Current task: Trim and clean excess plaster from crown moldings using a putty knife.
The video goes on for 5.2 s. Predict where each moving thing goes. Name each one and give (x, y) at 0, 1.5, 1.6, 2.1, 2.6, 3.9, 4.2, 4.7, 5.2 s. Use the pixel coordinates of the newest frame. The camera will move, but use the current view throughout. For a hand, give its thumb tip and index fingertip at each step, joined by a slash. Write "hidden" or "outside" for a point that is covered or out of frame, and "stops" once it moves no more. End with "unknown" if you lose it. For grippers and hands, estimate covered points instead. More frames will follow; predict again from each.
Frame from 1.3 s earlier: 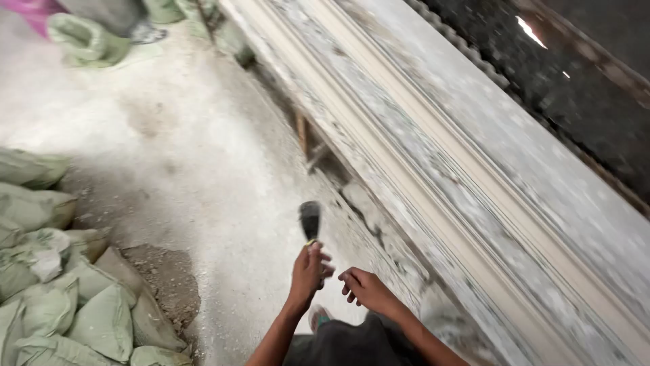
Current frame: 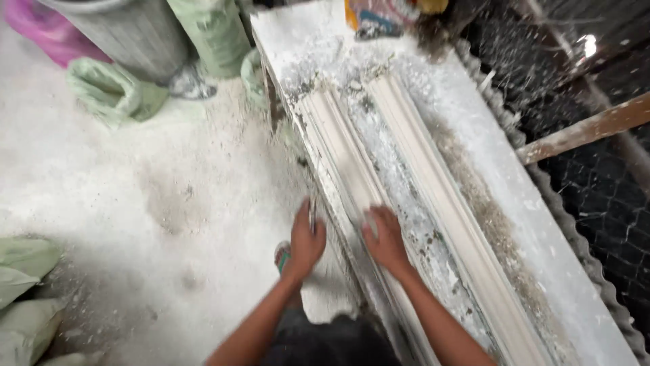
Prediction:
putty knife with dark handle: (313, 211) (320, 120) (317, 111) (327, 141) (312, 111) (299, 106) (307, 136) (310, 138) (317, 147)
left hand: (318, 220)/(309, 199) (325, 141)/(320, 125) (319, 128)/(314, 112) (333, 155)/(321, 139) (301, 116)/(307, 110) (281, 97)/(289, 108) (289, 128)/(298, 138) (293, 130)/(301, 141) (298, 138)/(306, 149)
right hand: (364, 225)/(366, 212) (354, 186)/(357, 166) (354, 187)/(358, 168) (355, 184)/(360, 166) (359, 193)/(364, 174) (330, 254)/(357, 265) (331, 243)/(356, 264) (332, 246)/(359, 265) (337, 231)/(364, 261)

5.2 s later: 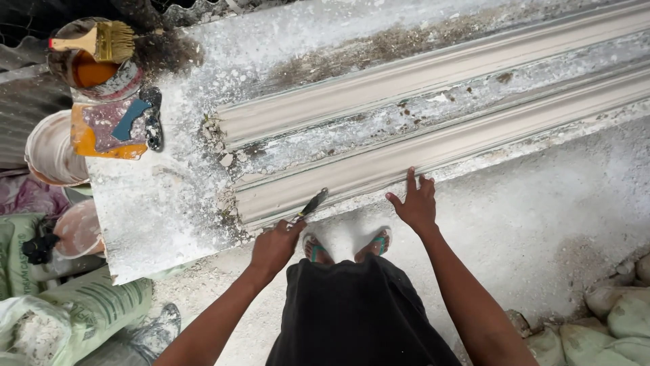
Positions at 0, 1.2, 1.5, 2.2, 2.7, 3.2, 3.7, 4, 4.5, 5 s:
putty knife with dark handle: (303, 213) (356, 193) (356, 193) (364, 198) (389, 187) (413, 182) (412, 182) (438, 176) (443, 171) (437, 169)
left hand: (294, 234)/(304, 225) (350, 210)/(359, 202) (351, 212)/(355, 206) (361, 217)/(365, 209) (380, 210)/(389, 200) (404, 201)/(416, 190) (403, 201)/(412, 191) (430, 194)/(436, 187) (436, 190)/(442, 181) (433, 190)/(436, 180)
right hand: (387, 194)/(411, 170) (383, 193)/(407, 169) (450, 171)/(483, 140) (462, 161)/(497, 132) (461, 162)/(497, 137) (460, 164)/(496, 138) (461, 162)/(496, 138) (459, 165)/(495, 141) (467, 166)/(494, 135) (525, 144)/(558, 112)

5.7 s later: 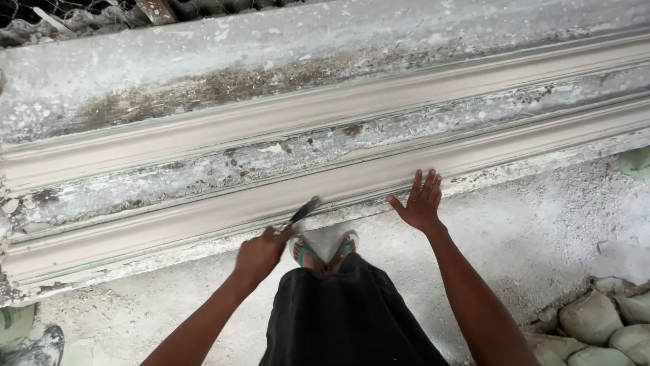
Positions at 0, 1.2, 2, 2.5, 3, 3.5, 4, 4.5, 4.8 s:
putty knife with dark handle: (291, 222) (381, 201) (397, 198) (408, 195) (433, 191) (437, 186) (463, 177) (466, 181) (488, 173)
left hand: (280, 243)/(294, 232) (371, 218)/(383, 210) (393, 217)/(399, 207) (399, 214)/(408, 205) (424, 209)/(434, 200) (434, 202)/(431, 187) (461, 188)/(456, 174) (466, 195)/(459, 180) (484, 188)/(479, 172)
right hand: (388, 196)/(419, 170) (389, 203)/(413, 173) (464, 179)/(493, 152) (465, 181)/(496, 155) (466, 181)/(497, 157) (478, 185)/(494, 155) (518, 168)/(543, 147) stops

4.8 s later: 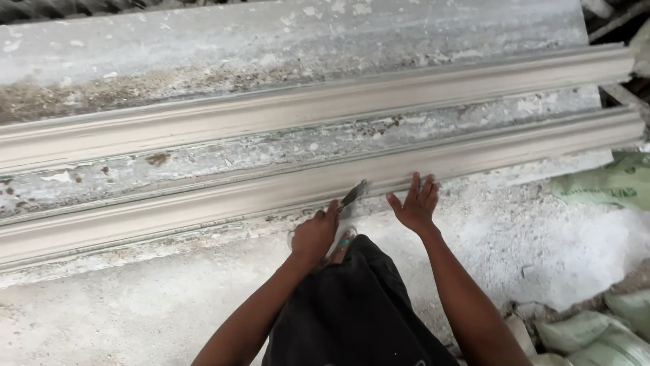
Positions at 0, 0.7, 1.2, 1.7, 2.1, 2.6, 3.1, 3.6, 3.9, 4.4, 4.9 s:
putty knife with dark handle: (341, 204) (360, 202) (388, 204) (418, 195) (421, 194) (438, 185) (449, 181) (489, 177) (511, 170) (551, 155) (582, 147)
left hand: (334, 222)/(333, 203) (355, 216)/(352, 199) (385, 216)/(380, 201) (415, 209)/(409, 194) (415, 210)/(412, 192) (434, 196)/(431, 182) (444, 194)/(442, 179) (488, 189)/(481, 174) (508, 181)/(503, 168) (547, 167)/(543, 153) (573, 161)/(572, 145)
right hand: (387, 194)/(417, 172) (411, 200)/(433, 172) (482, 183)/(509, 162) (475, 181)/(502, 161) (476, 180)/(503, 160) (475, 178)/(503, 159) (475, 183)/(502, 159) (563, 157)/(590, 136) (559, 161)/(585, 140) (593, 153)/(621, 135) (591, 147)/(621, 133)

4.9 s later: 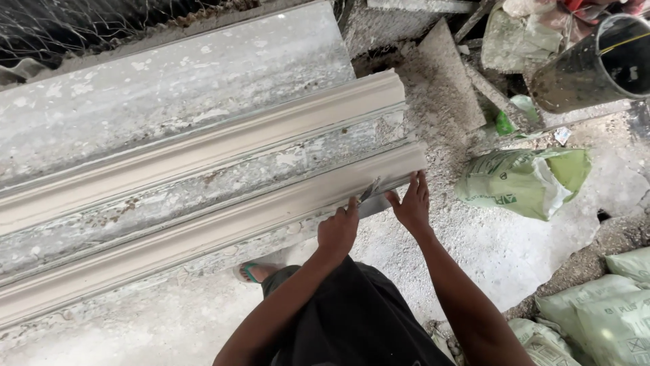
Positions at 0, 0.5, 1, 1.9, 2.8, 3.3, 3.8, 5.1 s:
putty knife with dark handle: (361, 199) (382, 194) (407, 184) (376, 177) (199, 351) outside outside outside
left hand: (352, 217)/(351, 198) (376, 207)/(372, 193) (403, 193)/(397, 179) (365, 195)/(368, 178) (215, 357)/(193, 358) outside outside outside
right hand: (384, 193)/(415, 172) (385, 195)/(430, 175) (394, 192)/(399, 187) (395, 203)/(397, 199) (323, 278)/(328, 280) outside outside outside

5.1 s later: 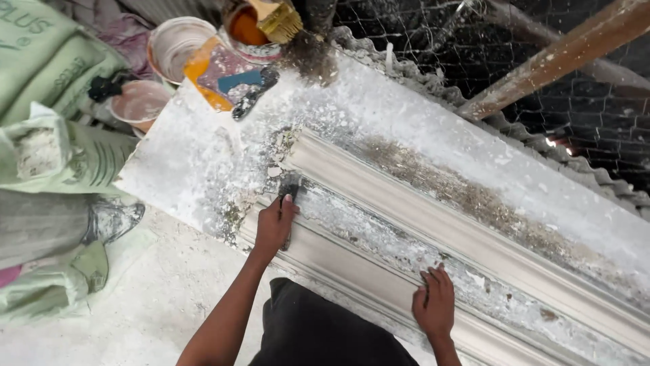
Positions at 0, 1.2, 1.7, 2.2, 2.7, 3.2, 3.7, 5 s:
putty knife with dark handle: (287, 206) (338, 158) (337, 151) (333, 146) (327, 149) (326, 142) (338, 138) (264, 133)
left hand: (289, 198)/(295, 208) (317, 155)/(322, 149) (316, 142)/(317, 140) (311, 144)/(313, 138) (306, 138)/(308, 134) (304, 140)/(306, 140) (321, 141)/(303, 118) (266, 135)/(270, 129)
right hand: (422, 289)/(424, 274) (345, 166)/(341, 157) (345, 158)/(341, 151) (341, 153)/(335, 144) (334, 156)/(330, 148) (333, 149)/(329, 141) (339, 152)/(341, 135) (383, 243)/(410, 233)

